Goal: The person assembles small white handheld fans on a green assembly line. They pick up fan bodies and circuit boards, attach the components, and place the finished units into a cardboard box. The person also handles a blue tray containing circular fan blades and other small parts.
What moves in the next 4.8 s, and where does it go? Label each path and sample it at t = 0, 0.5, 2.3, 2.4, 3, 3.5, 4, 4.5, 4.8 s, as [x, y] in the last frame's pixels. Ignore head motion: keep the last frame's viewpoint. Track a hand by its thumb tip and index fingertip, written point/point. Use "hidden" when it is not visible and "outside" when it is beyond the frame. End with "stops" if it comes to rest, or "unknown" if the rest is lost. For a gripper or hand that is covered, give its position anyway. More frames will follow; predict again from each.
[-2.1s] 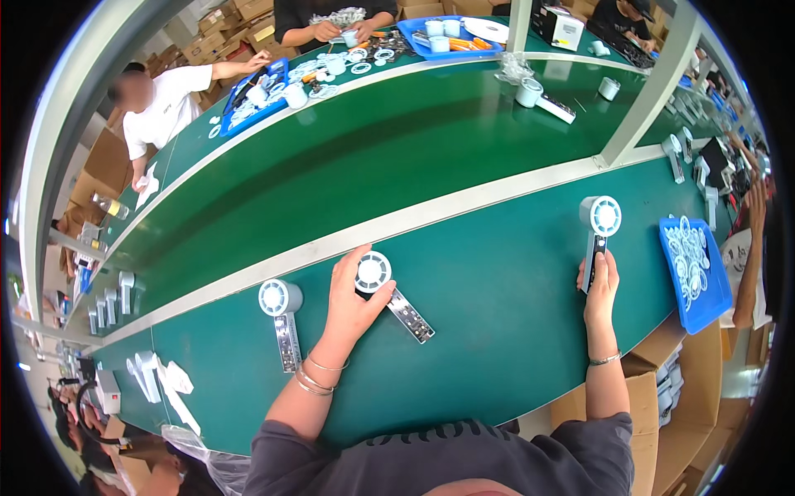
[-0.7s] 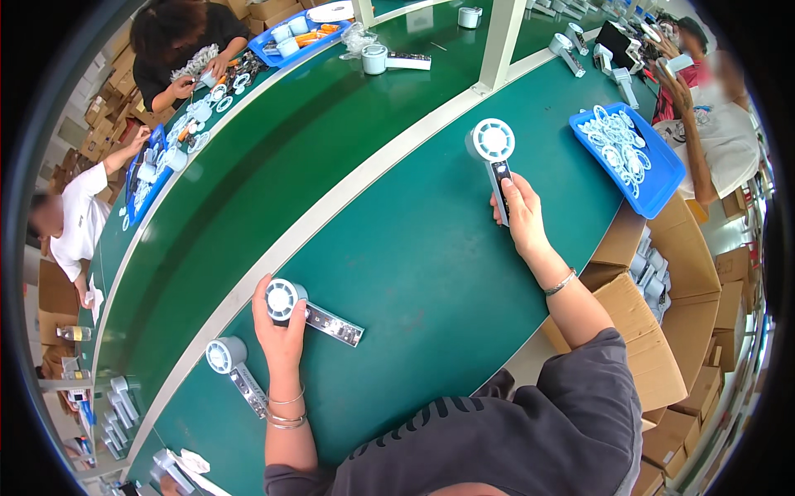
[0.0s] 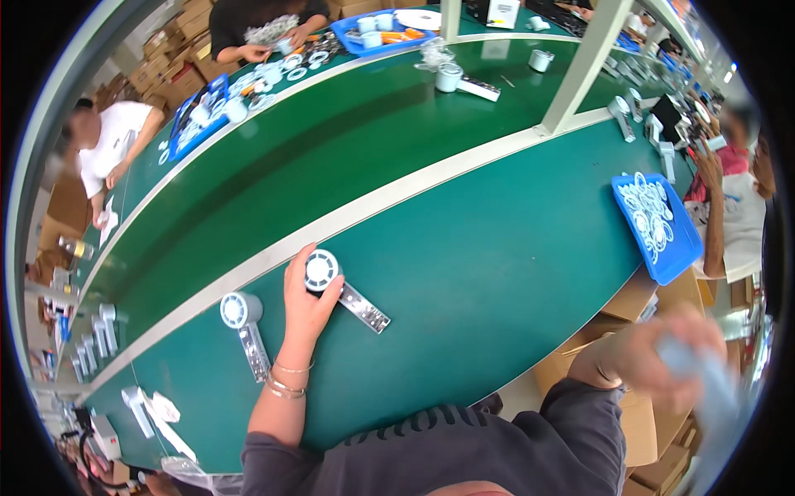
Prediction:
white handheld fan with exposed circuit board: [706, 384] [569, 280] [605, 148] [606, 149] [606, 149] [604, 149] [606, 150] [606, 149] [606, 157]
right hand: [683, 318]/[685, 282] [565, 316]/[572, 288] [595, 151]/[592, 160] [595, 152]/[593, 160] [580, 159]/[597, 159] [580, 164]/[599, 158] [582, 165]/[602, 157] [585, 166]/[605, 156] [542, 137]/[550, 117]

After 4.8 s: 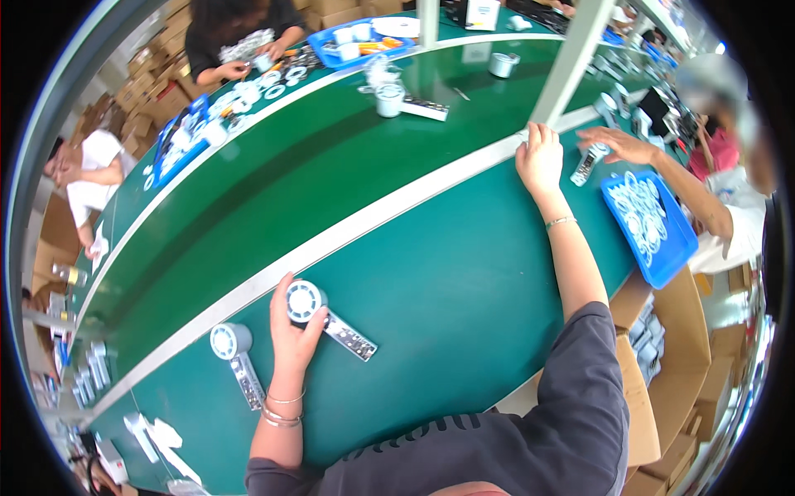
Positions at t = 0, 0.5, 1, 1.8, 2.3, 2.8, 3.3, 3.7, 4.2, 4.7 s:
white handheld fan with exposed circuit board: [236, 358] [236, 358] [236, 358] [243, 339] [246, 323] [230, 331] [233, 328] stops
white handheld fan with exposed circuit board: [405, 104] [396, 106] [413, 228] [339, 229] [339, 235] [414, 150] [518, 134] [574, 136] [574, 152] [574, 152]
left hand: [321, 313]/[289, 278] [335, 315]/[291, 275] [329, 312]/[278, 276] [257, 347]/[247, 348] [261, 335]/[248, 327] [248, 342]/[241, 332] [249, 338]/[240, 328] stops
right hand: [524, 143]/[531, 121] [413, 122]/[420, 113] [435, 241]/[436, 238] [359, 235]/[358, 242] [359, 248]/[355, 238] [411, 178]/[417, 170] [517, 139]/[526, 147] [570, 145]/[576, 152] [459, 197]/[477, 195] [351, 335]/[348, 314]

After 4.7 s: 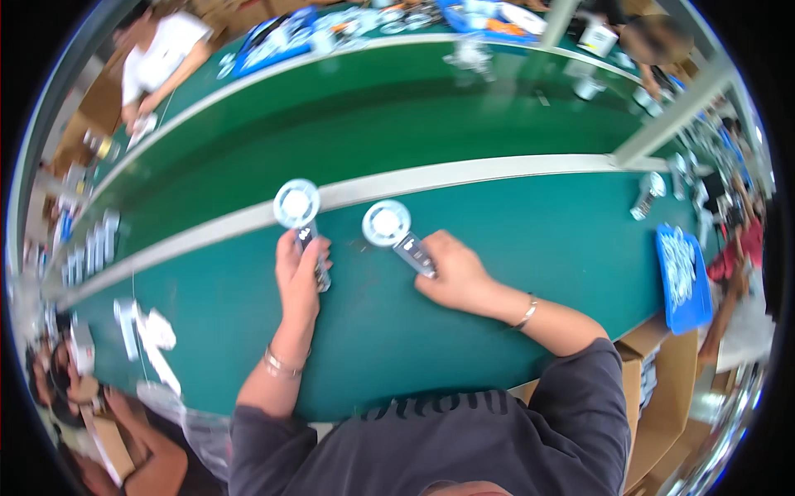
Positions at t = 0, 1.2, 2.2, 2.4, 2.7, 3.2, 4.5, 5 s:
white handheld fan with exposed circuit board: [401, 238] [482, 308] [515, 302] [678, 479] [489, 304] [670, 416] [652, 477] [526, 299]
white handheld fan with exposed circuit board: [302, 221] [319, 342] [293, 346] [225, 411] [316, 335] [219, 391] [206, 385] [316, 284]
left hand: [317, 240]/[309, 227] [302, 377]/[298, 342] [291, 383]/[280, 351] [264, 403]/[227, 383] [321, 375]/[305, 335] [263, 381]/[240, 363] [240, 367]/[219, 354] [323, 312]/[307, 289]
right hand: [424, 273]/[428, 251] [501, 337]/[499, 307] [524, 340]/[528, 311] [626, 437]/[682, 409] [497, 339]/[500, 319] [566, 328]/[578, 295] [548, 377]/[584, 340] [496, 328]/[517, 294]

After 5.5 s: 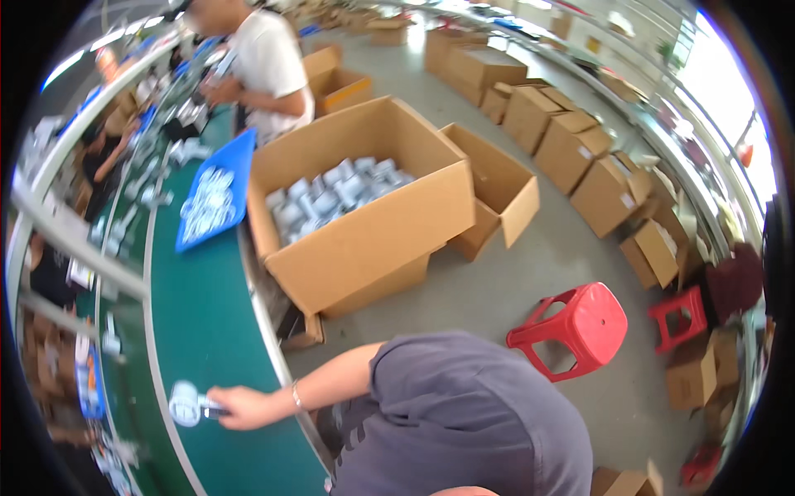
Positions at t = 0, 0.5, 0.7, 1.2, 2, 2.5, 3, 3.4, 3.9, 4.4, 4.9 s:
white handheld fan with exposed circuit board: [196, 405] [190, 401] [190, 396] [207, 369] [207, 369] [221, 418] [236, 438] [240, 443] [199, 413] [193, 403] [187, 394]
right hand: [227, 418]/[216, 403] [221, 413]/[212, 399] [221, 411]/[211, 397] [227, 390]/[224, 378] [230, 393]/[221, 368] [246, 421]/[224, 407] [255, 423]/[235, 422] [252, 427]/[234, 433] [220, 400]/[198, 389] [181, 245]/[180, 240] [213, 388]/[198, 386]

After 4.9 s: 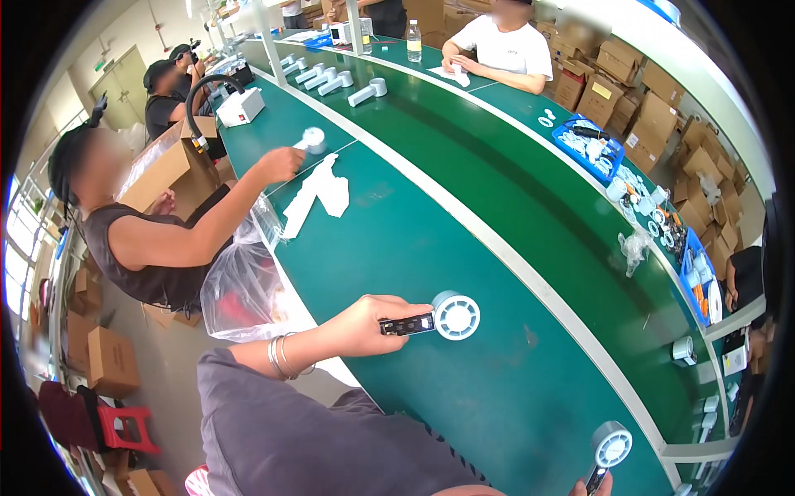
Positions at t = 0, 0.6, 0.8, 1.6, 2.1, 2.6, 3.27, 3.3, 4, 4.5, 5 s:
white handheld fan with exposed circuit board: [606, 455] [588, 469] [588, 469] [540, 454] [667, 453] hidden [645, 432] outside outside hidden [700, 475]
white handheld fan with exposed circuit board: [440, 319] [450, 333] [444, 328] [419, 327] [433, 229] [511, 231] [535, 281] [524, 254] [442, 324] [394, 290] [435, 210]
left hand: [403, 340]/[430, 312] [405, 347]/[437, 323] [401, 344]/[435, 319] [385, 320]/[407, 312] [417, 281]/[426, 243] [488, 302]/[481, 254] [485, 322]/[505, 300] [493, 314]/[505, 288] [540, 316]/[539, 303] [469, 325]/[503, 274] [463, 301]/[428, 239]
right hand: [578, 484]/[595, 469] [561, 495]/[582, 478] [556, 491]/[574, 473] [524, 481]/[537, 471] [615, 480]/[637, 466] outside/[666, 467] [579, 464]/[585, 460] outside/[614, 484] [641, 467]/[652, 446] outside outside/[677, 480]

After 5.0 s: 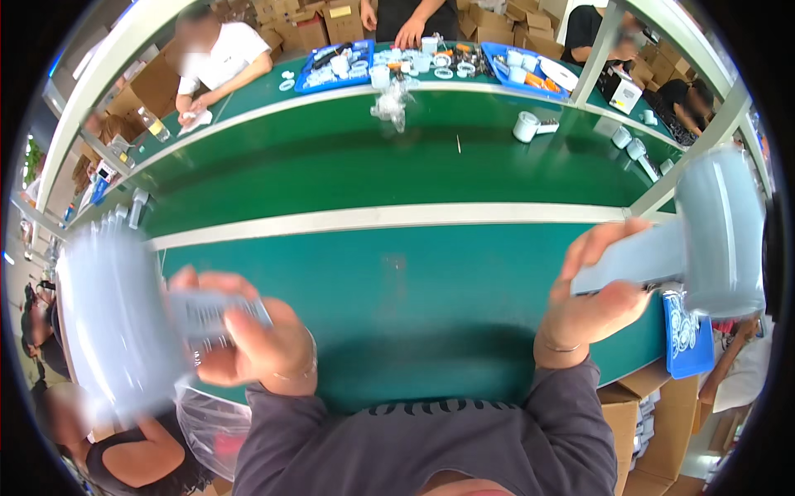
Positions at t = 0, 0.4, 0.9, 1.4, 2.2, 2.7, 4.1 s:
white handheld fan with exposed circuit board: [689, 244] [666, 317] [502, 137] [450, 137] [392, 138] stops
white handheld fan with exposed circuit board: [143, 320] [209, 257] [318, 146] [334, 148] [322, 150] [316, 153] [316, 153]
white handheld fan with exposed circuit board: [533, 126] [533, 126] [533, 126] [533, 126] [533, 126] [512, 126] [462, 235]
left hand: [204, 359]/[150, 346] [304, 292]/[265, 255] [325, 190]/[305, 156] [336, 169]/[331, 154] [329, 160]/[322, 159] [355, 154]/[352, 142] [445, 243]/[450, 236]
right hand: [649, 343]/[662, 267] [617, 324]/[611, 223] [518, 177]/[487, 165] [455, 161]/[447, 173] [416, 134]/[426, 133] [524, 137]/[507, 110] [549, 263]/[552, 259]

